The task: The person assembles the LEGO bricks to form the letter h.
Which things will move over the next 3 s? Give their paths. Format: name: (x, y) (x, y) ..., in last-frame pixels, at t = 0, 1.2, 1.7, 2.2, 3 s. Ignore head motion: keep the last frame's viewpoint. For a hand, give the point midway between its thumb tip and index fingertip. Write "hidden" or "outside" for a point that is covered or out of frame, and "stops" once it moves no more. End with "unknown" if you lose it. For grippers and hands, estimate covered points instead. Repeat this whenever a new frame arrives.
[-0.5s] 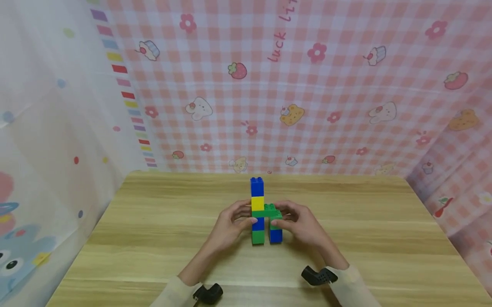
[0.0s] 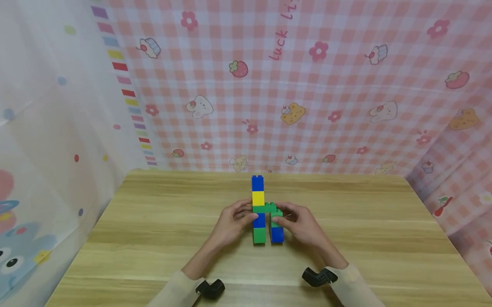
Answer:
left hand: (255, 204) (257, 209) (257, 210) (256, 211) (244, 205)

